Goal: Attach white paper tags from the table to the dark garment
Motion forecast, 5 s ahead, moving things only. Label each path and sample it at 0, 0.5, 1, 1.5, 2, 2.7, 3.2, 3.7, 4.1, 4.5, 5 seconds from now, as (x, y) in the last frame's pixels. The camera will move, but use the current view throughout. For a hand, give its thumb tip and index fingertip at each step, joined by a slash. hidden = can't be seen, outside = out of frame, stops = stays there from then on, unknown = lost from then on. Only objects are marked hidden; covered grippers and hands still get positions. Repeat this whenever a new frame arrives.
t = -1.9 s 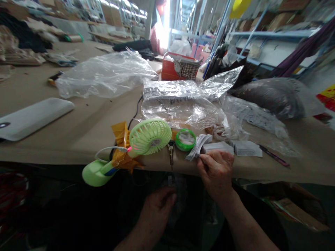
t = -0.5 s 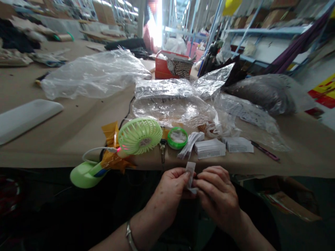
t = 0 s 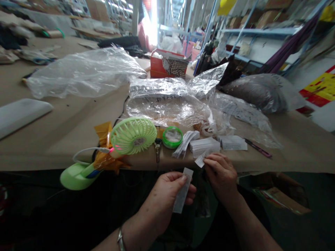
white paper tags: (183, 190) (184, 196) (184, 197) (183, 199) (174, 202) (177, 210) (176, 220) (168, 215) (164, 214) (161, 192) (158, 177)
left hand: (190, 175)/(192, 180) (194, 180)/(195, 183) (191, 179)/(191, 184) (189, 181)/(190, 186) (182, 185)/(183, 188) (184, 188)/(189, 197) (187, 202)/(191, 216) (179, 197)/(183, 210) (175, 194)/(178, 207) (168, 190)/(171, 204) (157, 177)/(162, 180)
right hand: (206, 163)/(203, 161) (191, 201)/(185, 205) (220, 164)/(229, 148) (233, 170)/(230, 167) (180, 211)/(174, 212) (183, 187)/(185, 190) (187, 217)/(175, 199) (178, 200)/(174, 179) (177, 193)/(173, 180) (165, 185)/(168, 190) (161, 173)/(162, 179)

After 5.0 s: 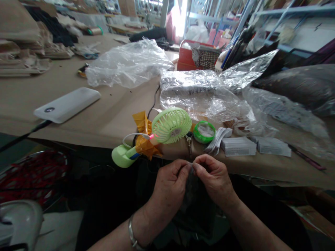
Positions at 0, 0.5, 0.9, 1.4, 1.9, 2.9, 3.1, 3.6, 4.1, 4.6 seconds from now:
white paper tags: (191, 167) (191, 166) (191, 165) (187, 174) hidden hidden hidden hidden hidden hidden
white paper tags: hidden hidden hidden hidden hidden (218, 143) (225, 147) (223, 150) (227, 153) (229, 176)
left hand: (190, 168)/(195, 171) (190, 164)/(195, 169) (189, 163)/(194, 169) (185, 173)/(188, 172) (183, 187)/(188, 186) (185, 193)/(190, 196) (186, 194)/(190, 195) (191, 198)/(196, 198) (225, 186)/(228, 192) (239, 168)/(238, 175)
right hand: (194, 164)/(194, 170) (194, 162)/(193, 167) (194, 161)/(193, 165) (212, 174)/(208, 171) (215, 152)/(205, 145) (224, 149)/(211, 145) (232, 153)/(227, 145) (227, 156)/(223, 158) (232, 161)/(230, 160) (237, 193)/(232, 195)

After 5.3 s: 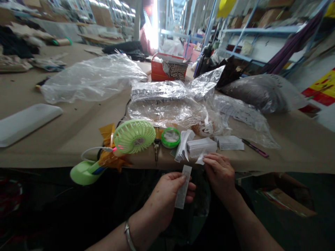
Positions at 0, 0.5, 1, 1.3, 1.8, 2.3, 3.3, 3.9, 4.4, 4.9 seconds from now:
white paper tags: (183, 187) (185, 191) (184, 195) (182, 196) (170, 198) (167, 200) (165, 234) (160, 218) (158, 216) (156, 186)
left hand: (189, 176)/(192, 179) (195, 179)/(196, 182) (191, 180)/(192, 186) (188, 180)/(190, 185) (179, 185)/(178, 187) (175, 185)/(176, 190) (176, 214)/(181, 226) (169, 202)/(173, 212) (166, 199)/(171, 210) (160, 189)/(164, 194)
right hand: (206, 163)/(202, 162) (192, 196)/(186, 195) (225, 162)/(224, 153) (230, 167)/(227, 165) (176, 207)/(170, 210) (175, 208)/(171, 201) (175, 221)/(166, 215) (169, 202)/(163, 188) (167, 192)/(168, 192) (160, 181)/(163, 187)

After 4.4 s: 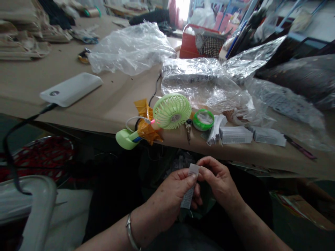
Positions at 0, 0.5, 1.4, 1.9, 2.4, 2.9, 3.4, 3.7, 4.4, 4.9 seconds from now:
white paper tags: (190, 187) (187, 161) (188, 149) (188, 148) (187, 155) hidden hidden hidden hidden hidden
white paper tags: hidden hidden hidden hidden hidden (220, 139) (209, 163) (205, 171) (211, 176) (209, 176)
left hand: (199, 174)/(203, 184) (192, 164)/(195, 170) (186, 148)/(191, 152) (186, 145)/(191, 151) (186, 155)/(189, 154) (203, 163)/(206, 167) (219, 155)/(218, 160) (215, 160)/(214, 163) (222, 162)/(223, 165) (217, 165)/(216, 167)
right hand: (199, 168)/(198, 169) (191, 157)/(193, 163) (191, 147)/(191, 152) (191, 145)/(190, 149) (215, 159)/(214, 161) (223, 149)/(220, 151) (224, 168)/(221, 161) (231, 150)/(230, 140) (218, 181)/(210, 181) (253, 154)/(261, 139)

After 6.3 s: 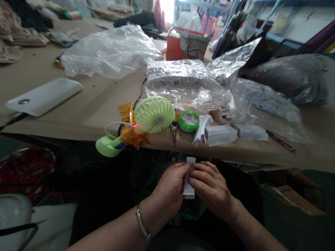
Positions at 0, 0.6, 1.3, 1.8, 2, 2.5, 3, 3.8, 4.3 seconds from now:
white paper tags: (189, 178) (189, 185) (188, 200) (184, 195) (180, 192) (175, 191) (173, 174) (174, 153) (174, 152)
left hand: (197, 165)/(198, 166) (196, 170)/(201, 174) (201, 189)/(202, 195) (196, 184)/(198, 191) (193, 183)/(193, 191) (189, 182)/(189, 190) (182, 173)/(183, 182) (173, 153)/(177, 157) (172, 151)/(177, 156)
right hand: (195, 184)/(187, 183) (198, 169)/(197, 167) (199, 196)/(185, 182) (195, 179)/(184, 164) (189, 179)/(184, 162) (184, 177)/(180, 161) (178, 165)/(180, 170) (176, 151)/(176, 155) (177, 150)/(176, 153)

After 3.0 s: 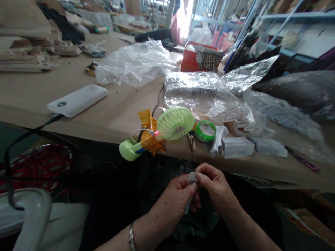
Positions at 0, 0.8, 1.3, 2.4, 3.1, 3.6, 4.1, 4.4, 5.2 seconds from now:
white paper tags: (191, 183) (192, 162) (192, 161) hidden hidden hidden hidden hidden hidden
white paper tags: hidden hidden hidden (222, 149) (205, 183) (206, 189) (209, 193) (209, 197) (207, 194)
left hand: (200, 183)/(202, 193) (191, 161)/(195, 166) (190, 159)/(195, 165) (199, 175)/(201, 178) (216, 172)/(218, 174) (216, 174)/(217, 175) (219, 176)/(222, 179) (225, 182)/(227, 182) (220, 179)/(218, 182)
right hand: (196, 174)/(197, 179) (194, 160)/(194, 164) (195, 158)/(193, 162) (225, 157)/(225, 159) (233, 164)/(232, 154) (239, 162)/(234, 159) (218, 203)/(210, 206) (218, 205)/(210, 209) (263, 165)/(264, 153)

